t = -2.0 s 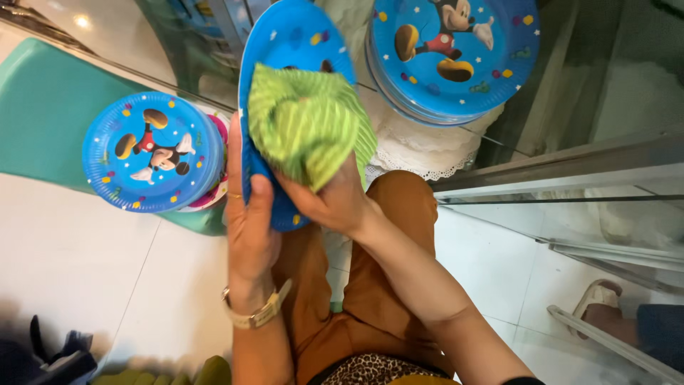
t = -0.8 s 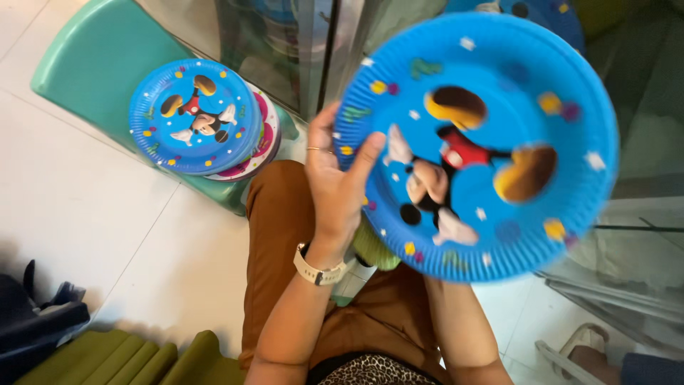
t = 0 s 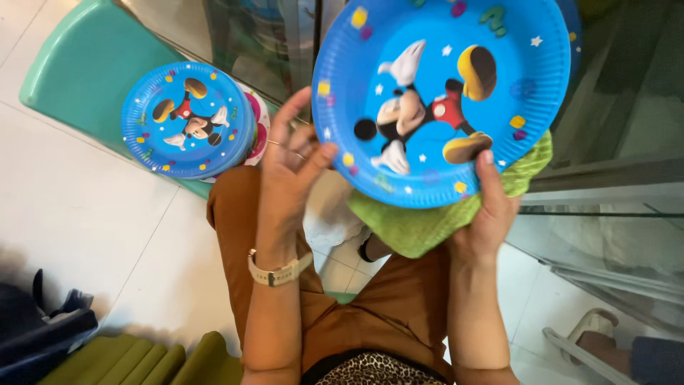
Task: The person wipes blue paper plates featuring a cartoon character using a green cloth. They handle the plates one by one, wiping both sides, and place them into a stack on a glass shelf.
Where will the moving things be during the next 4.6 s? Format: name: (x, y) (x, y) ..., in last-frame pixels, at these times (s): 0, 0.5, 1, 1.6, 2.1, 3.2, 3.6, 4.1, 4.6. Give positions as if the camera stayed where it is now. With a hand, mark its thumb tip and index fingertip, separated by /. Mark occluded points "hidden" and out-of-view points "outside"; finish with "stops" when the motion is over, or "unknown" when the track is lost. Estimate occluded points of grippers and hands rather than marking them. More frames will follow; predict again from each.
green striped cloth: (449, 214) (415, 208) (404, 210) (409, 223) (424, 199) (374, 58) (330, 64) (346, 47) (327, 54)
blue Mickey Mouse paper plate: (440, 91) (385, 63) (459, 56) (513, 89) (521, 42) (480, 44) stops
blue Mickey Mouse paper plate: (184, 120) (184, 120) (184, 120) (184, 120) (184, 120) (185, 119) (182, 121) (149, 108) (255, 89)
left hand: (339, 152)/(305, 97) (324, 106)/(280, 72) (376, 63)/(367, 47) (422, 88)/(391, 32) (429, 65)/(426, 24) (175, 140)/(129, 143) (170, 161)/(128, 164) (110, 156)/(80, 150) (213, 139)/(197, 113)
right hand: (492, 154)/(502, 138) (416, 192)/(434, 176) (435, 193)/(429, 176) (466, 178)/(462, 168) (455, 167)/(445, 159) (348, 77)/(392, 26) (309, 71)/(347, 32) (336, 57)/(386, 25) (303, 80)/(308, 44)

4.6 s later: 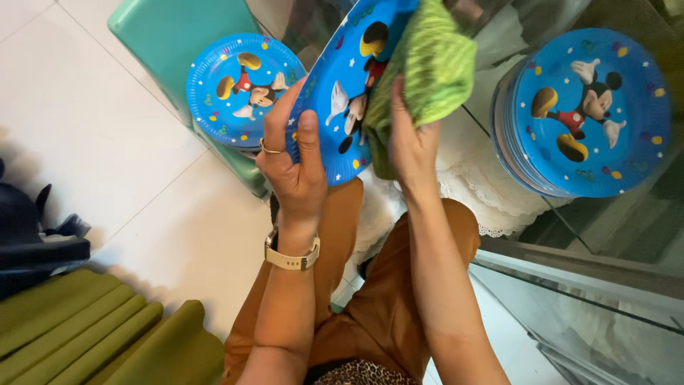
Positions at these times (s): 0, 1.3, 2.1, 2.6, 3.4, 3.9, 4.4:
green striped cloth: (427, 75) (437, 105) (450, 138) (455, 157) (436, 102) (446, 130) (387, 159)
blue Mickey Mouse paper plate: (351, 86) (289, 47) (359, 50) (351, 76) (240, 37) (438, 89) hidden
left hand: (304, 123)/(297, 92) (172, 133)/(180, 91) (230, 113)/(150, 77) (223, 116)/(106, 123) (207, 120)/(168, 103) (377, 184)/(415, 141) unknown
right hand: (396, 92)/(412, 59) (445, 107)/(434, 69) (421, 118)/(470, 85) (440, 139)/(489, 106) (414, 117)/(445, 85) (382, 155)/(385, 127) (372, 173)/(396, 128)

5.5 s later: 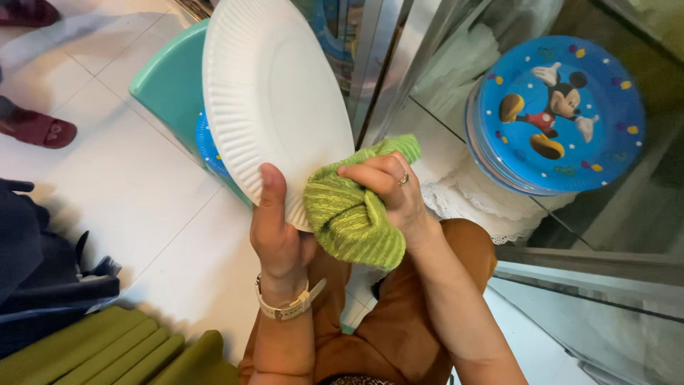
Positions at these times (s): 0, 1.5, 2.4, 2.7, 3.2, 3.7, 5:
green striped cloth: (355, 209) (464, 223) (569, 240) (609, 282) (587, 312) (559, 281) (527, 202)
blue Mickey Mouse paper plate: (276, 107) (398, 110) (488, 126) (519, 179) (537, 218) (590, 167) (534, 120)
left hand: (279, 181)/(287, 141) (380, 223)/(416, 187) (372, 160)/(356, 122) (410, 177)/(411, 142) (453, 202)/(455, 170) (484, 213)/(481, 166) (337, 115)/(337, 93)
right hand: (337, 208)/(343, 186) (481, 182)/(492, 157) (575, 223)/(626, 210) (613, 267)/(656, 245) (593, 299)/(631, 292) (611, 270)/(652, 270) (578, 181)/(629, 161)

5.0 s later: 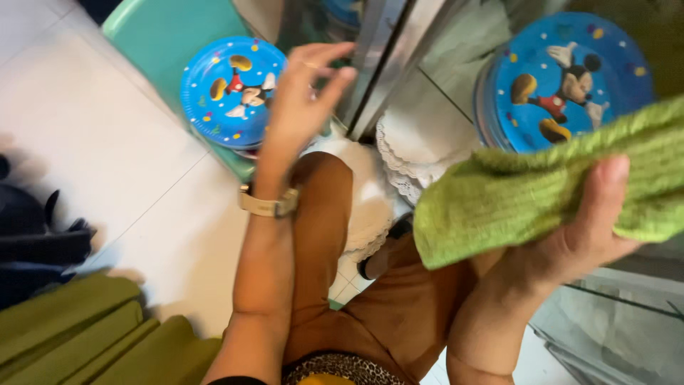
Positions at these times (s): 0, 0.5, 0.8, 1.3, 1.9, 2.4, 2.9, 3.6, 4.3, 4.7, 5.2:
green striped cloth: (550, 187) (449, 84) (438, 86) (448, 75) (469, 69) (326, 137) (403, 90) (331, 138) (453, 126) (354, 151) (483, 90)
blue Mickey Mouse paper plate: (237, 91) (247, 94) (244, 95) (226, 56) (403, 66) (316, 29) (335, 92) (209, 54) (360, 48) (322, 51) (425, 101)
left hand: (350, 80)/(351, 54) (242, 118)/(183, 113) (224, 124)/(174, 109) (183, 95)/(152, 80) (369, 156)/(392, 123) (278, 144)/(264, 94) (269, 130)/(283, 81) (125, 141)/(138, 80) (288, 103)/(195, 82) (325, 133)/(341, 93) (362, 188)/(412, 141)
right hand: (612, 167)/(671, 150) (411, 81)/(459, 55) (397, 84)/(445, 54) (411, 90)/(452, 63) (395, 90)/(414, 66) (305, 151)/(309, 100) (406, 116)/(398, 92) (325, 157)/(333, 129) (404, 105)/(432, 78) (318, 175)/(352, 117) (446, 113)/(434, 110)

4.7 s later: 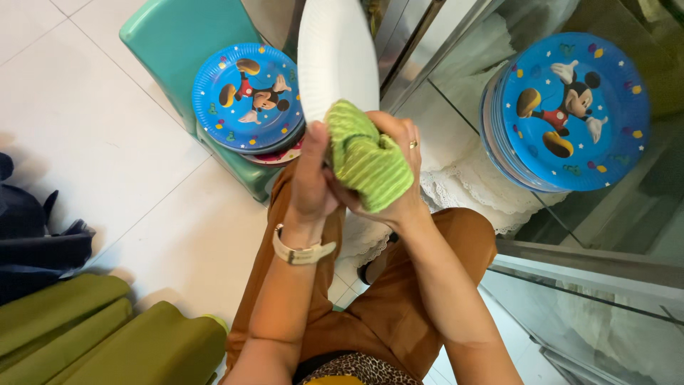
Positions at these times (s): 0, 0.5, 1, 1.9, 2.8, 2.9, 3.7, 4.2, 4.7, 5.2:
green striped cloth: (366, 155) (488, 99) (402, 131) (498, 130) (599, 290) (601, 289) (612, 252) (589, 189) (587, 200) (578, 182)
blue Mickey Mouse paper plate: (338, 59) (435, 109) (400, 162) (274, 53) (567, 171) (574, 166) (571, 122) (567, 115) stops
left hand: (342, 138)/(354, 100) (383, 191)/(426, 147) (266, 235)/(238, 210) (215, 123)/(167, 87) (485, 181)/(495, 144) (490, 177)/(501, 141) (505, 125)/(515, 93) (507, 129)/(533, 111) (508, 135)/(525, 124) (336, 89)/(336, 70)
right hand: (330, 179)/(365, 123) (453, 120)/(440, 117) (414, 147)/(417, 119) (466, 122)/(526, 110) (622, 267)/(669, 261) (626, 265)/(664, 261) (608, 230)/(637, 231) (565, 173)/(582, 176) (561, 184)/(579, 186) (567, 160)/(607, 153)

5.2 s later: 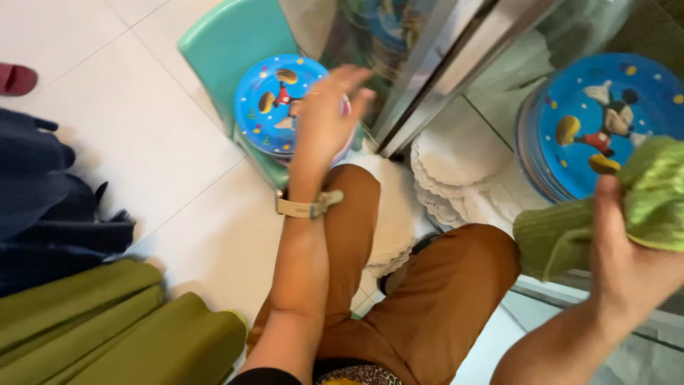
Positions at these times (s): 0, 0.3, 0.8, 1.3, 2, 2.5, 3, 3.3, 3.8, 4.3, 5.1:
green striped cloth: (615, 203) (504, 93) (414, 92) (425, 99) (440, 99) (439, 102) (446, 97) (450, 100) (435, 92) (401, 113) (352, 143)
blue Mickey Mouse paper plate: (280, 105) (280, 105) (289, 106) (287, 100) (320, 56) (331, 59) (328, 45) (310, 29) (399, 56) (447, 79) (309, 78)
left hand: (367, 101)/(368, 84) (280, 107)/(242, 83) (272, 131)/(226, 120) (254, 131)/(233, 107) (277, 104)/(256, 95) (290, 104)/(273, 88) (280, 97)/(249, 86) (279, 95)/(230, 84) (327, 125)/(307, 110) (407, 199)/(404, 129) (243, 122)/(235, 70)
right hand: (603, 180)/(648, 175) (464, 85)/(490, 72) (389, 90)/(402, 89) (400, 96)/(414, 98) (416, 94)/(430, 89) (412, 105)/(436, 83) (420, 97)/(449, 76) (420, 101)/(455, 80) (409, 97)/(430, 78) (452, 120)/(451, 96) (339, 164)/(339, 127)

